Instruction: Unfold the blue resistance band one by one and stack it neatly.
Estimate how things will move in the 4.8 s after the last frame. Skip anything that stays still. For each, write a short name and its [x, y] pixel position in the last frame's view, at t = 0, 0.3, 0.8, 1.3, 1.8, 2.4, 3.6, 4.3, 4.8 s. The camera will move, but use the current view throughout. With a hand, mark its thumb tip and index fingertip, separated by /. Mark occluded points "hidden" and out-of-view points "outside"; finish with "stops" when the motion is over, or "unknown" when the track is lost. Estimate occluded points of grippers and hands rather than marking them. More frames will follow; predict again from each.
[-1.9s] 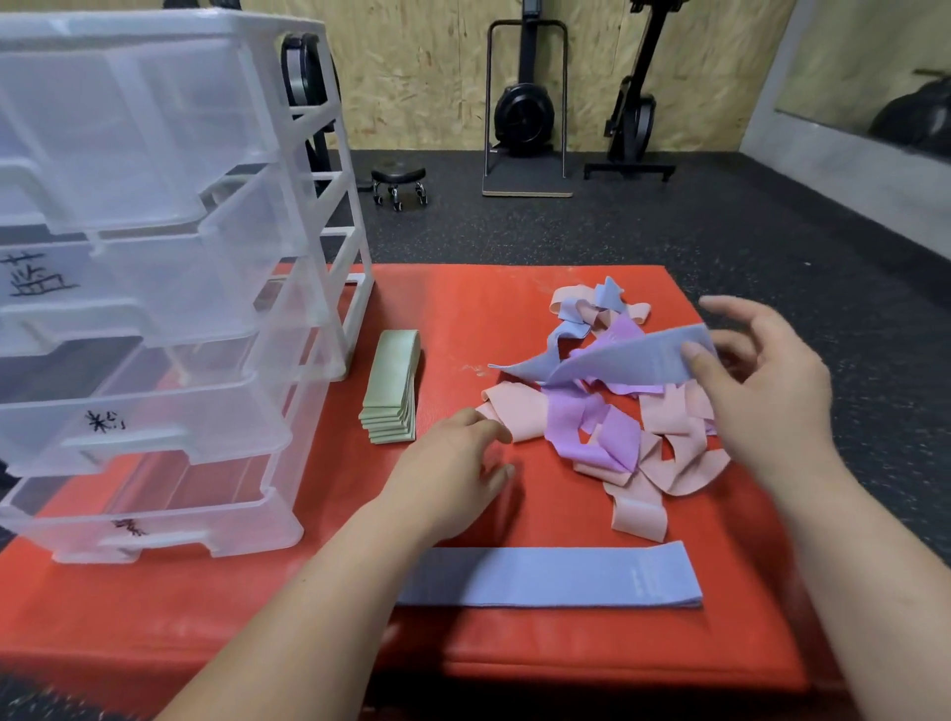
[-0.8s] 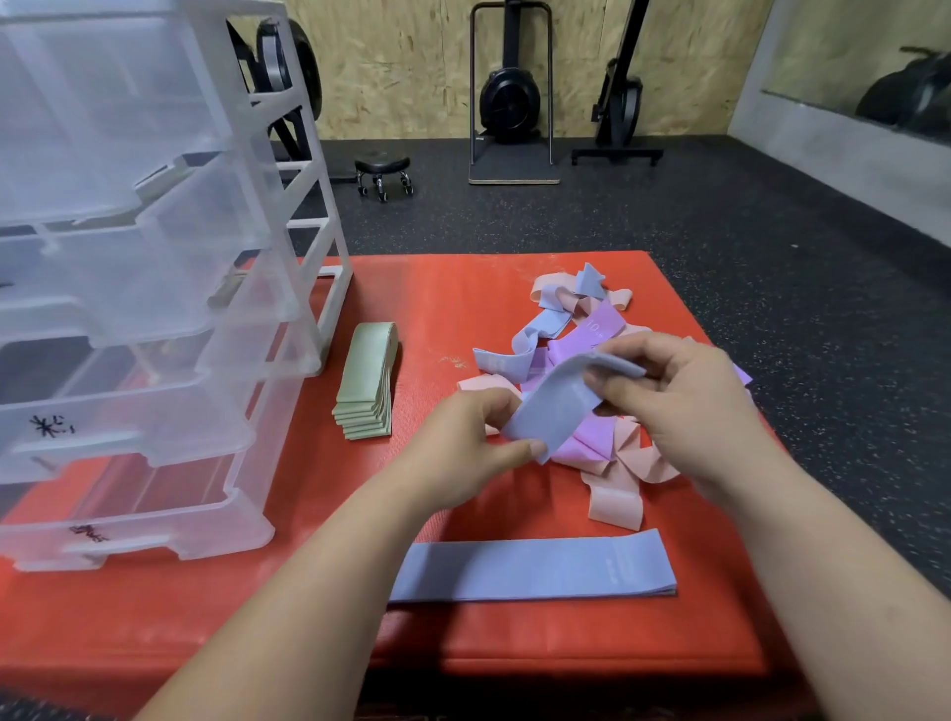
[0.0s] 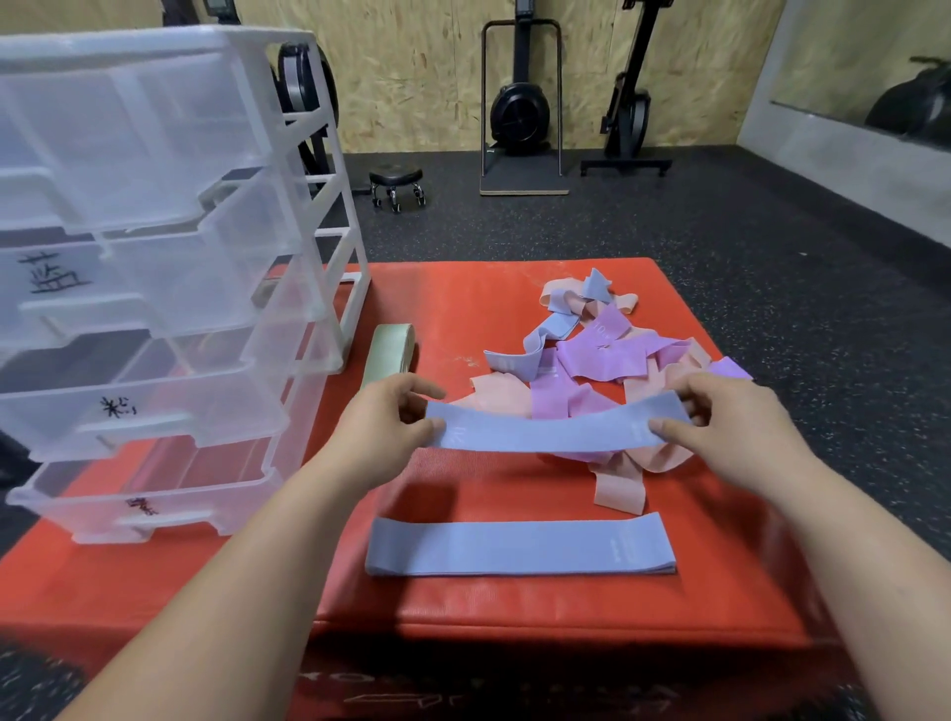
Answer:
blue resistance band: [556, 433] [540, 447] [526, 543] stops
blue resistance band: [532, 348] [532, 348] [532, 348] [532, 348] [532, 348] [532, 348] [555, 339] [562, 399] [591, 378]
left hand: [436, 427]/[443, 400] [400, 440]/[405, 420] [374, 516]/[397, 493] [383, 531]/[397, 494] [399, 577]/[419, 494] [454, 507]/[446, 463] [478, 434]/[480, 414] [528, 405]/[531, 405] [509, 427]/[501, 410]
right hand: [658, 431]/[664, 414] [667, 440]/[667, 430] [651, 515]/[651, 490] [646, 540]/[640, 502] [657, 588]/[626, 515] [614, 494]/[612, 459] [560, 344]/[555, 325] [559, 398]/[562, 381] [641, 349]/[644, 351]

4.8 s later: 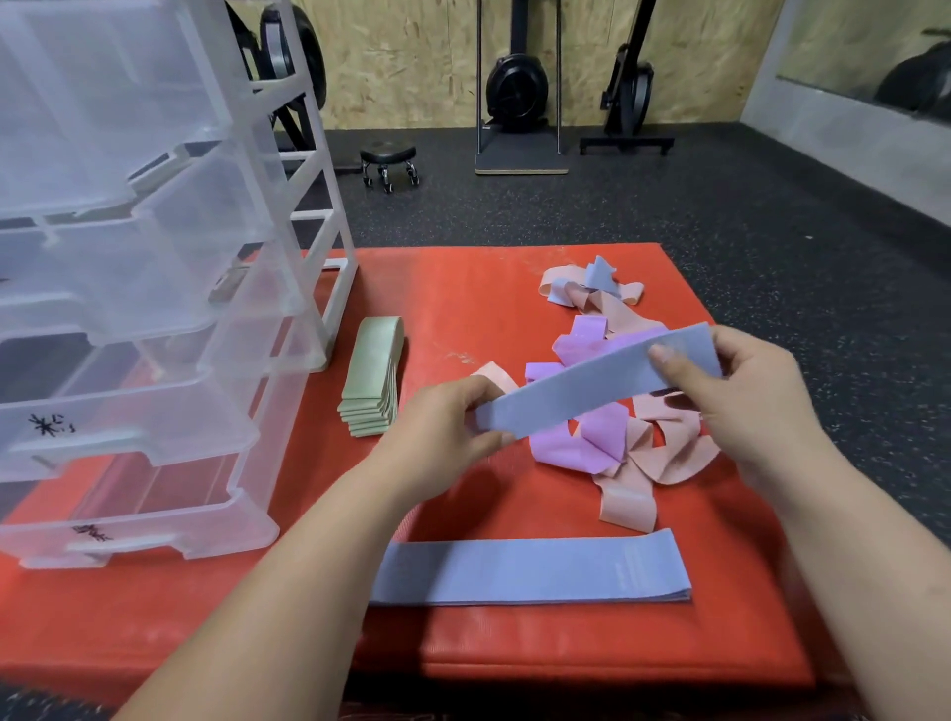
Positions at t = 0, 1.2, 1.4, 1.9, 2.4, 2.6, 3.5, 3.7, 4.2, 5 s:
blue resistance band: [597, 381] [537, 485] [531, 521] [518, 565] [525, 564] [523, 563] [533, 565] stops
blue resistance band: [597, 275] [597, 275] [597, 275] [597, 275] [597, 275] [597, 275] [597, 275] [597, 275] [597, 275] [605, 226]
pink resistance band: [562, 281] [562, 281] [562, 281] [562, 281] [562, 281] [562, 281] [562, 281] [562, 281] [562, 281] [586, 292]
left hand: [507, 437]/[498, 417] [394, 467]/[392, 458] [387, 501]/[383, 476] [363, 540]/[394, 503] [402, 611]/[421, 515] [397, 606]/[416, 520] [483, 495]/[480, 445] [500, 455]/[495, 403] [533, 428]/[527, 376] [532, 436]/[520, 382]
right hand: [656, 352]/[660, 353] [671, 477]/[662, 462] [667, 502]/[657, 477] [650, 564]/[630, 527] [653, 621]/[626, 540] [650, 613]/[627, 546] [648, 481]/[645, 450] [613, 444]/[618, 399] [564, 308]/[579, 283] [658, 191]/[646, 159]

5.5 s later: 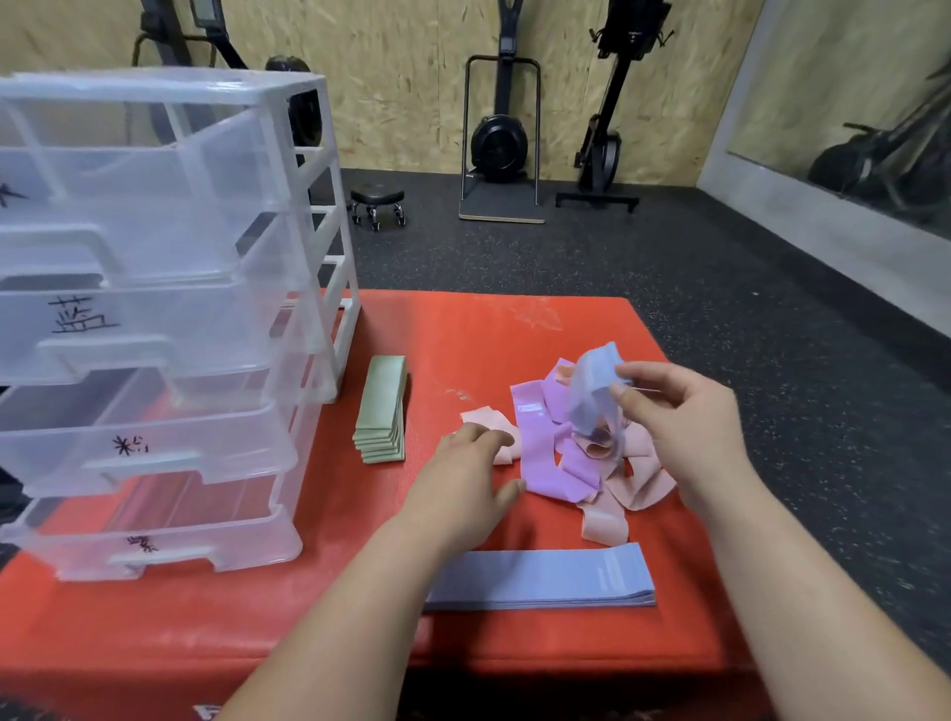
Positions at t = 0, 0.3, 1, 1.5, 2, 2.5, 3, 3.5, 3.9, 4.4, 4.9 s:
blue resistance band: [594, 387] [567, 428] [539, 470] [529, 486] [531, 466] [526, 460] [527, 464] [537, 452] [558, 463] [539, 480] [530, 488]
pink resistance band: [597, 434] [564, 382] [564, 382] [559, 387] [598, 380] [598, 391] stops
left hand: [519, 479]/[508, 435] [509, 455]/[508, 420] [523, 449]/[532, 433] [493, 481]/[507, 474] [476, 466]/[492, 458] [508, 435]/[509, 433] [511, 452]/[514, 431] [534, 500]/[529, 479] [492, 498]/[473, 489] [445, 505]/[423, 493] [414, 481]/[410, 463]
right hand: [620, 389]/[621, 368] [607, 420]/[607, 403] [556, 455]/[556, 439] [549, 432]/[552, 414] [638, 377]/[635, 387] [544, 441]/[540, 417] [553, 446]/[534, 448] [571, 424]/[559, 414] [664, 415]/[658, 403] [653, 452]/[656, 437] [651, 488]/[650, 464]

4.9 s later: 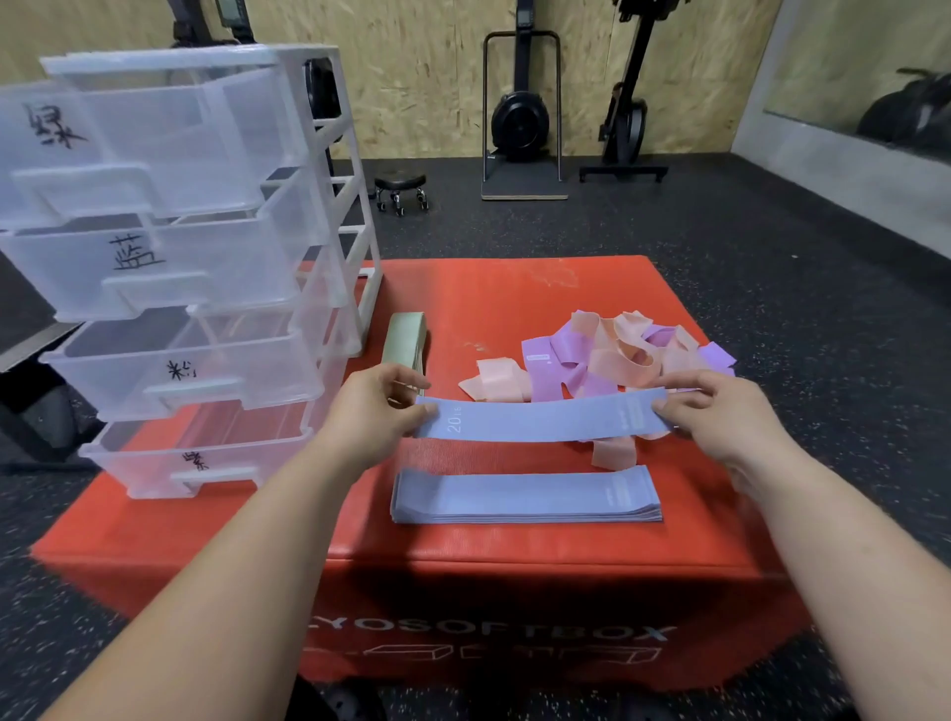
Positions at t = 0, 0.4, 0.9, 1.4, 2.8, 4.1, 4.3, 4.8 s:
blue resistance band: [541, 419] [530, 466] [526, 489] [526, 491] hidden hidden hidden hidden
stack of blue resistance bands: [526, 504] [526, 504] [526, 504] [526, 502] [547, 496] [539, 498] [546, 501] [536, 494]
left hand: [430, 409]/[425, 393] [412, 448]/[397, 440] [408, 479]/[410, 452] [422, 522]/[431, 460] [477, 523]/[486, 461] [521, 467]/[525, 449] [551, 442]/[557, 446] [528, 461]/[523, 431]
right hand: [657, 411]/[656, 389] [650, 451]/[650, 425] [641, 483]/[632, 454] [637, 526]/[620, 468] [632, 488]/[652, 452] [600, 467]/[609, 438] [575, 436]/[580, 426] [582, 423]/[570, 419]

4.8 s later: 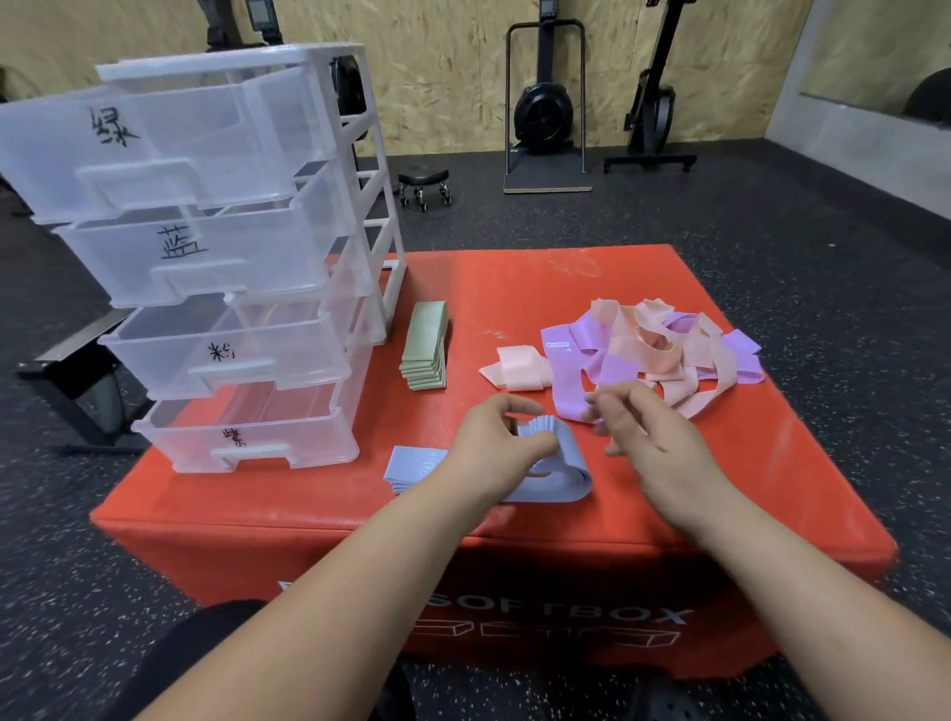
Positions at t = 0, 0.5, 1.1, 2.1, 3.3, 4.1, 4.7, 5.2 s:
stack of blue resistance bands: [553, 473] [522, 454] [505, 462] [483, 470] [447, 476] [463, 475] [464, 469] [469, 467]
left hand: [545, 441]/[541, 413] [527, 422]/[520, 394] [498, 422]/[493, 396] [465, 431]/[470, 409] [376, 457]/[371, 448] [451, 505]/[451, 430] [442, 502]/[443, 437] [453, 506]/[446, 443]
right hand: [597, 401]/[586, 400] [536, 479]/[534, 423] [535, 487]/[530, 439] [502, 524]/[497, 430] [489, 508]/[480, 432] [481, 500]/[473, 429] [495, 486]/[474, 422] [495, 479]/[468, 407]

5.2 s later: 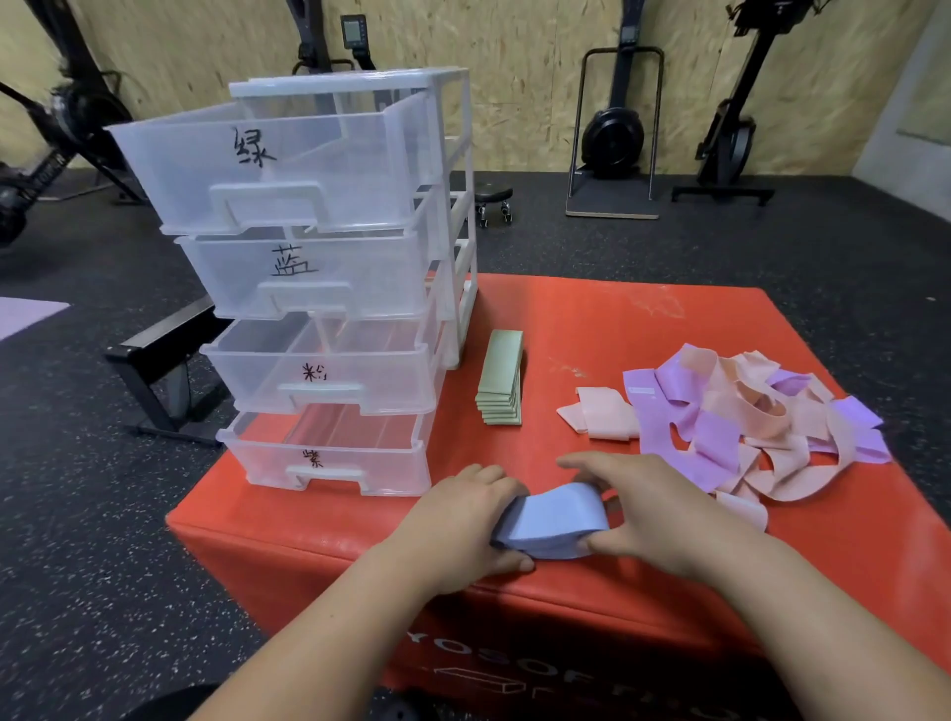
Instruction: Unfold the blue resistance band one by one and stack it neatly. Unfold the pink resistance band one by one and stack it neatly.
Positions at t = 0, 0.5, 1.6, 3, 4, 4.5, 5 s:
stack of blue resistance bands: [550, 522] [531, 472] [557, 373] [560, 371] [566, 384] stops
pink resistance band: [600, 413] [600, 413] [600, 413] [676, 391] [648, 415] [664, 423] [764, 453]
pile of purple and pink bands: [746, 424] [746, 424] [746, 424] [774, 408] [763, 418] stops
left hand: [533, 566]/[528, 492] [564, 502]/[543, 420] [567, 397]/[541, 349] [567, 457]/[553, 411] [598, 499]/[582, 461] [614, 504]/[598, 454] [692, 522]/[675, 464]
right hand: [584, 544]/[556, 457] [538, 490]/[476, 400] [591, 361]/[544, 347] [705, 393]/[706, 398] [643, 464]/[654, 446] [709, 463]/[707, 460] [850, 446]/[851, 452]

